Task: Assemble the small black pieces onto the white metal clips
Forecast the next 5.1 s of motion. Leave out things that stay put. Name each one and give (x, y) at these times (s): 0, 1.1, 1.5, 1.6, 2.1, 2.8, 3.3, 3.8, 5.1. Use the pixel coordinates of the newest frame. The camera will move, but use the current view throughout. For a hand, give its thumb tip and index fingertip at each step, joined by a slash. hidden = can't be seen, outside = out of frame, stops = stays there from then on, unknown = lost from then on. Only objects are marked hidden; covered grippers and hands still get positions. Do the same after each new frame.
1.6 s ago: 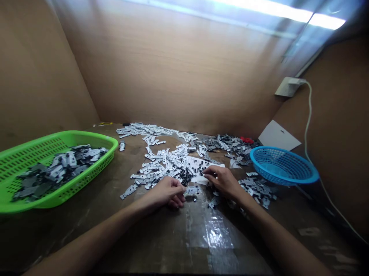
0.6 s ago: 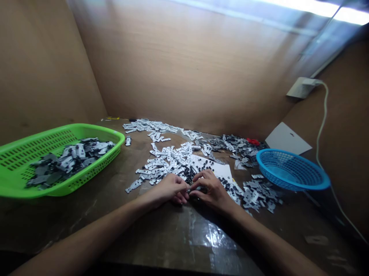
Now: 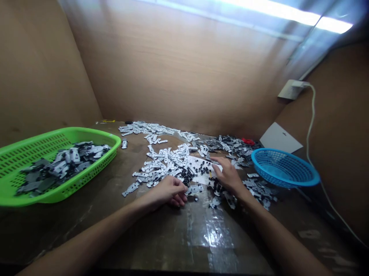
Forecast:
grey metal plate: (195, 189) (196, 192) (196, 190) (196, 190) (195, 188) (195, 190) (194, 190) (192, 190) (192, 182)
white metal clip: hidden hidden (203, 166) (203, 167) (206, 169) (196, 186) (194, 187) (193, 186) (192, 180)
left hand: (190, 189)/(187, 194) (193, 190)/(188, 195) (192, 189)/(187, 194) (191, 189)/(187, 194) (190, 188)/(186, 194) (189, 188)/(187, 193) (188, 188)/(186, 194) (188, 188)/(185, 194) (191, 181)/(187, 182)
right hand: (214, 166)/(210, 160) (199, 179)/(193, 170) (209, 168)/(206, 162) (210, 168)/(208, 164) (214, 169)/(212, 164) (203, 183)/(202, 183) (201, 183)/(201, 183) (201, 184)/(202, 183) (200, 179)/(201, 186)

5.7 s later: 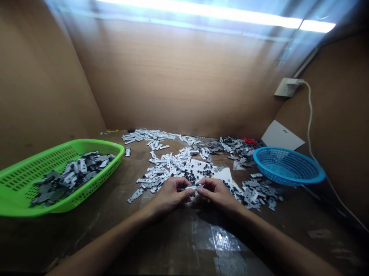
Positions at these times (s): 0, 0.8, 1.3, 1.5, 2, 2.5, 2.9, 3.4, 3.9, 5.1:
grey metal plate: (194, 189) (185, 180) hidden hidden hidden hidden hidden hidden hidden hidden
white metal clip: (193, 187) (184, 179) hidden hidden hidden hidden hidden hidden hidden hidden
bunch of grey metal plates: (214, 146) (214, 146) (214, 146) (214, 146) (214, 146) (214, 146) (212, 147) (203, 167) (207, 173) (214, 168)
left hand: (195, 189)/(193, 191) (187, 177)/(186, 179) (125, 170)/(123, 161) (152, 186)/(155, 176) (180, 181)/(180, 177) (173, 176)/(174, 175) (178, 182)/(179, 179) (181, 185)/(182, 183) (185, 185)/(186, 183) (194, 200)/(190, 199)
right hand: (200, 189)/(198, 191) (202, 185)/(199, 176) (209, 182)/(205, 169) (209, 181)/(205, 170) (215, 172)/(213, 164) (210, 175)/(208, 164) (217, 143)/(217, 140) (206, 165)/(204, 160) (212, 177)/(208, 170) (205, 190)/(201, 190)

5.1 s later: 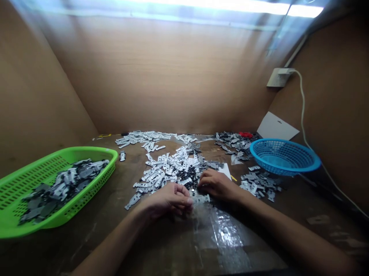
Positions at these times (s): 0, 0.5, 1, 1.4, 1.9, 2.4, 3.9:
grey metal plate: (199, 199) (196, 193) (191, 188) (193, 188) (193, 189) (191, 185) (196, 193)
left hand: (192, 201)/(188, 200) (192, 195)/(187, 196) (190, 190)/(185, 191) (189, 188)/(185, 190) (189, 188)/(187, 192) (187, 186)/(185, 191) (192, 195)/(191, 199)
right hand: (203, 188)/(200, 188) (202, 182)/(201, 181) (200, 189)/(199, 188) (203, 177)/(203, 181) (203, 178)/(205, 184) (208, 185)/(207, 184) (204, 178)/(199, 177)

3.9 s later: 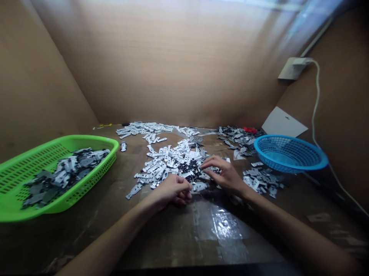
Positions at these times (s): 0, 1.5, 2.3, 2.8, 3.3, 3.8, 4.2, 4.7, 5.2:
grey metal plate: (198, 186) (200, 188) (198, 185) (197, 182) (197, 179) (196, 178) (197, 176) (195, 181) (195, 181)
left hand: (194, 188)/(192, 192) (193, 189)/(190, 192) (193, 184)/(190, 188) (192, 181)/(189, 186) (192, 177)/(189, 183) (192, 177)/(189, 183) (192, 176)/(189, 182) (197, 180)/(196, 183) (198, 181)/(198, 182)
right hand: (207, 172)/(202, 170) (204, 168)/(200, 168) (205, 174)/(204, 175) (206, 173)/(205, 174) (206, 171)/(206, 172) (206, 171)/(207, 173) (205, 172)/(206, 169) (202, 175)/(198, 166) (201, 175)/(201, 181)

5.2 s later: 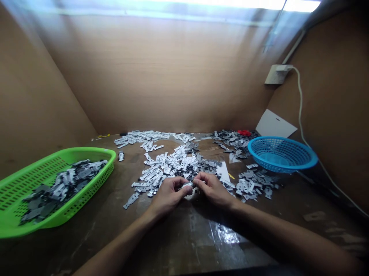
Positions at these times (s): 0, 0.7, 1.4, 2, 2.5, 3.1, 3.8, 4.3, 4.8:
grey metal plate: (190, 186) (192, 182) (191, 181) (192, 186) (192, 186) (194, 184) (164, 164) hidden hidden
white metal clip: (189, 186) (190, 181) (191, 180) (192, 184) (192, 184) (193, 183) (163, 164) hidden hidden
left hand: (193, 186)/(193, 188) (193, 185)/(193, 183) (193, 184)/(191, 182) (193, 185)/(190, 179) (191, 184)/(189, 178) (195, 190)/(190, 184) (164, 174)/(166, 167) unknown
right hand: (196, 180)/(196, 186) (198, 181)/(195, 181) (198, 186)/(195, 179) (198, 183)/(195, 181) (198, 182)/(195, 182) (196, 182)/(195, 184) (199, 183)/(195, 169) (199, 186)/(192, 178) (216, 166)/(213, 158)

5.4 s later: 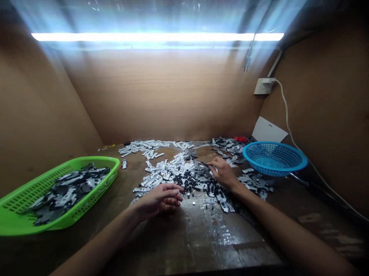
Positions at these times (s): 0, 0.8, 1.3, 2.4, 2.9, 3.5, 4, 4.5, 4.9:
grey metal plate: (205, 164) (181, 190) (183, 193) stops
small black piece: hidden hidden hidden hidden hidden (195, 178) (195, 177) (196, 177) (187, 187)
left hand: (179, 190)/(182, 189) (175, 186)/(174, 190) (178, 190)/(176, 194) (180, 194)/(179, 198) (180, 196)/(178, 200) stops
right hand: (210, 166)/(207, 166) (195, 188)/(188, 189) (193, 187)/(191, 186) (194, 191)/(191, 191) (197, 186)/(195, 185) (198, 179)/(197, 179) (196, 178)/(196, 178) (198, 177)/(198, 177) (192, 184)/(191, 185)

